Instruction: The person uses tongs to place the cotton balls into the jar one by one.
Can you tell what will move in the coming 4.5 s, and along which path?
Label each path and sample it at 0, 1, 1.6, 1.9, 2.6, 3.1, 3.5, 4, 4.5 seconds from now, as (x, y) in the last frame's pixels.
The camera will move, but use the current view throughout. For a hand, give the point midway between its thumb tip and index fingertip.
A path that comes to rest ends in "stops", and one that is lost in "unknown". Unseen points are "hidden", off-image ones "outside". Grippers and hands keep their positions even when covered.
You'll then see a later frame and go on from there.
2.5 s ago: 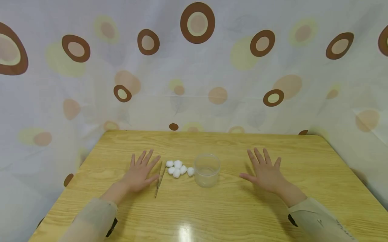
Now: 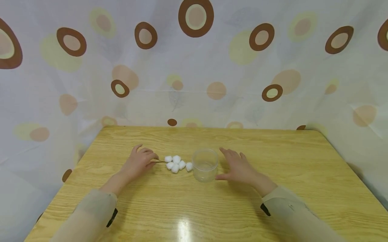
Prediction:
metal tweezers: (154, 161) (147, 143) (147, 141) (149, 142) (154, 146) (153, 147) (148, 144) (153, 138) (168, 135)
clear plastic jar: (206, 165) (208, 166) (215, 165) stops
white cotton ball: (168, 159) (168, 159) (168, 159) (168, 159) (169, 159) (170, 159) (167, 154) (175, 147) (191, 145)
left hand: (163, 160) (156, 144) (155, 141) (157, 142) (162, 146) (161, 148) (157, 144) (162, 138) (175, 136)
right hand: (221, 161) (214, 159) (220, 159) stops

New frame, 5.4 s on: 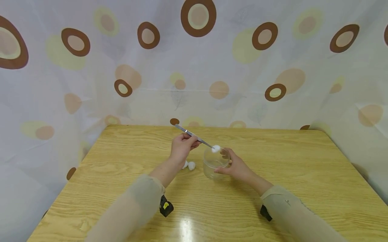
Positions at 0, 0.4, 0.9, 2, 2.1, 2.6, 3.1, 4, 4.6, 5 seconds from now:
metal tweezers: (194, 136) (196, 138) (197, 139) (168, 133) (166, 134) (162, 140) (168, 143) (168, 146) (162, 142) (162, 136)
white cotton ball: (216, 149) (218, 150) (217, 152) (212, 169) stops
white cotton ball: (179, 158) (179, 158) (179, 158) (179, 158) (179, 158) (179, 158) (179, 158) (179, 159) (179, 153) (181, 144)
left hand: (201, 136) (203, 138) (203, 139) (176, 134) (174, 135) (170, 140) (175, 144) (175, 146) (170, 142) (170, 136)

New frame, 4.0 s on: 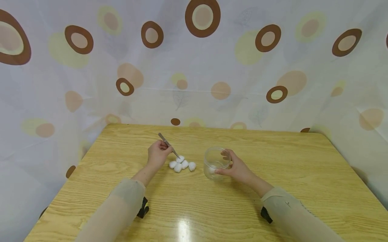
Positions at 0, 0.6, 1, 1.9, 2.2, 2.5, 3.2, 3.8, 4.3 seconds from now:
metal tweezers: (169, 146) (163, 141) (163, 135) (181, 133) (190, 134) (196, 136) (201, 139) (178, 137) (172, 144)
white cotton ball: (180, 159) (181, 153) (183, 144) (204, 142) (212, 145) (217, 149) hidden hidden hidden
left hand: (176, 146) (171, 141) (171, 136) (190, 133) (197, 134) (203, 136) (205, 138) (185, 138) (180, 145)

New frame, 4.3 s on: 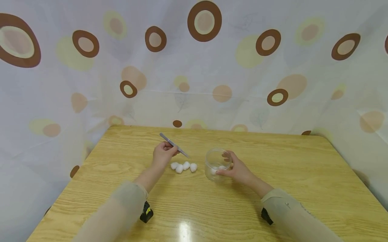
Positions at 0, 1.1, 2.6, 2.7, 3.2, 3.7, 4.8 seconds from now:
metal tweezers: (174, 145) (185, 153) (174, 137) (174, 137) (178, 136) (184, 137) (198, 139)
white cotton ball: (193, 167) (193, 167) (193, 150) (194, 150) (197, 149) (203, 150) (215, 155)
left hand: (182, 146) (191, 155) (182, 138) (183, 138) (186, 137) (191, 137) (205, 140)

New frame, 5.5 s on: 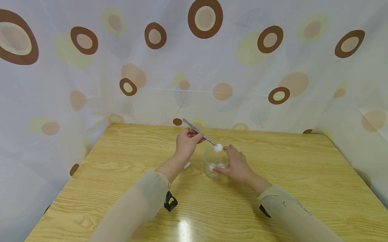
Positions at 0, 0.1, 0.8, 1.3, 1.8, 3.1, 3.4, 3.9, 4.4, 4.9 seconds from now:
metal tweezers: (199, 132) (199, 132) (179, 134) (176, 142) (177, 146) (176, 145) (175, 143) (173, 136) (178, 131) (184, 129)
white cotton ball: (218, 148) (216, 158) stops
white cotton ball: (187, 165) (187, 165) (187, 165) (187, 165) (187, 165) (190, 159) (190, 156) (193, 148) (199, 142) (205, 140)
left hand: (206, 133) (206, 133) (187, 135) (182, 143) (183, 147) (183, 146) (181, 143) (181, 137) (185, 132) (189, 130)

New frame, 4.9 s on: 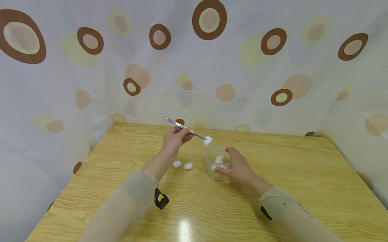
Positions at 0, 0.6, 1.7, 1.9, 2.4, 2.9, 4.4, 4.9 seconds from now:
metal tweezers: (187, 129) (192, 130) (187, 133) (180, 135) (163, 142) (163, 147) (167, 139) (177, 133)
white cotton ball: (208, 141) (211, 143) (216, 163) stops
white cotton ball: (177, 164) (177, 164) (177, 164) (177, 164) (177, 164) (177, 164) (185, 153) (197, 145)
left hand: (192, 130) (199, 131) (194, 134) (186, 136) (171, 142) (169, 147) (174, 140) (184, 134)

